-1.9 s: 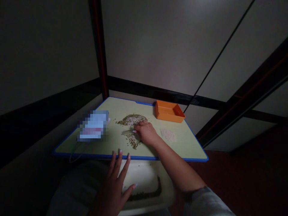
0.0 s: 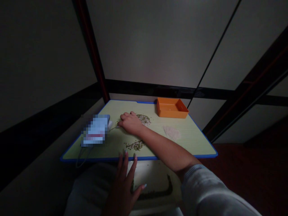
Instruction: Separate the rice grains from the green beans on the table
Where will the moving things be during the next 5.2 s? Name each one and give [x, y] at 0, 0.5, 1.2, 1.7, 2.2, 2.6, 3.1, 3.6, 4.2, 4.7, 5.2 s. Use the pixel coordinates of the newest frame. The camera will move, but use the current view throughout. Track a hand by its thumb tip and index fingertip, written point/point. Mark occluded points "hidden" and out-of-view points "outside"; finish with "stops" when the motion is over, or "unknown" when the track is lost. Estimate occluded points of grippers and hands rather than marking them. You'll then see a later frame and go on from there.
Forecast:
clear plastic protractor: [114, 127] [114, 128] [114, 128] [118, 132] [123, 137] [129, 139] [132, 141] [135, 141] [134, 132] [152, 130] [153, 133]
right hand: [120, 126]/[120, 126] [121, 126]/[120, 126] [120, 126]/[120, 127] [123, 130]/[122, 131] [131, 132]/[127, 132] [136, 133]/[134, 131] [139, 136]/[135, 135] [143, 137]/[139, 136] [143, 128]/[141, 130] [159, 128]/[154, 125] [159, 131]/[152, 128]

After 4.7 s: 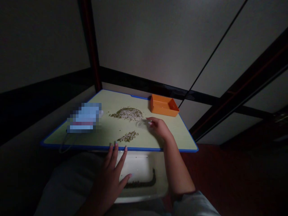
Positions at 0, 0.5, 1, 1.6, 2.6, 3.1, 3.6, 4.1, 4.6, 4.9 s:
clear plastic protractor: [143, 124] [144, 127] [144, 130] [145, 134] [143, 142] stops
right hand: [150, 123]/[146, 120] [150, 126]/[143, 122] [149, 127]/[143, 125] [149, 130]/[143, 127] [145, 140]/[143, 137] [145, 139]/[142, 137] [144, 141]/[147, 141] [145, 142]/[148, 144] stops

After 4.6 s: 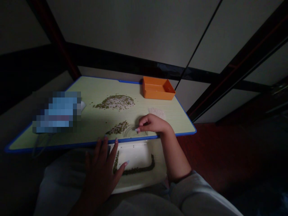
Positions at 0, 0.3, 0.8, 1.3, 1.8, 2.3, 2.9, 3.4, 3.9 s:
clear plastic protractor: [135, 131] [135, 132] [134, 123] [137, 121] [136, 121] [134, 122] [136, 120] [134, 121] [137, 120]
right hand: [137, 131]/[139, 134] [137, 132]/[139, 134] [137, 123]/[141, 128] [139, 120]/[144, 125] [138, 120]/[144, 126] [137, 121]/[143, 126] [138, 119]/[143, 125] [138, 120]/[143, 126] [140, 119]/[145, 125]

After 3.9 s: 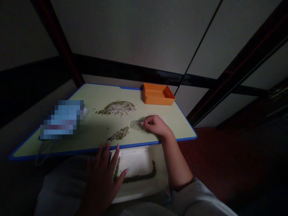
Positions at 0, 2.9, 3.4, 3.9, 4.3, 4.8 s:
clear plastic protractor: [138, 125] [136, 123] [136, 122] [139, 120] [145, 115] [150, 109]
left hand: [122, 167]/[119, 148] [117, 162]/[116, 146] stops
right hand: [142, 125]/[146, 130] [140, 121]/[144, 127] [140, 122]/[143, 126] [143, 120]/[145, 124] [148, 115]/[149, 120] [153, 111]/[152, 115]

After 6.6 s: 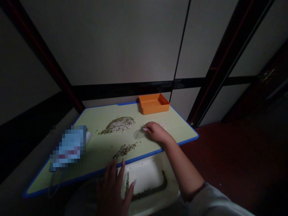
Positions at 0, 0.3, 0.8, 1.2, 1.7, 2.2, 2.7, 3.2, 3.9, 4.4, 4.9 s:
clear plastic protractor: [140, 134] [139, 135] [140, 136] [141, 136] [140, 139] [140, 139] [139, 139] [138, 140] [141, 146] stops
right hand: [145, 130]/[145, 133] [144, 131]/[142, 131] [144, 131]/[140, 131] [145, 132]/[140, 132] [144, 134]/[140, 135] [143, 135]/[140, 136] [142, 135]/[140, 136] [141, 135]/[139, 137] [141, 141]/[141, 142] [141, 147]/[145, 145] [140, 145]/[144, 144]

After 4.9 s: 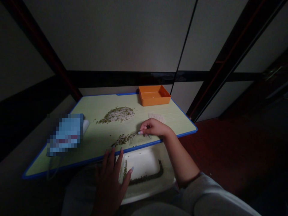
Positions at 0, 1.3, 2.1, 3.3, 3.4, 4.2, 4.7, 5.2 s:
clear plastic protractor: [138, 138] [134, 128] [140, 128] [137, 129] [137, 129] [139, 129] stops
right hand: [138, 136]/[142, 135] [139, 123]/[141, 124] [143, 121]/[144, 124] [141, 123]/[143, 125] [141, 123]/[143, 125] [142, 123]/[144, 125] [142, 124]/[144, 126] [141, 125]/[143, 128]

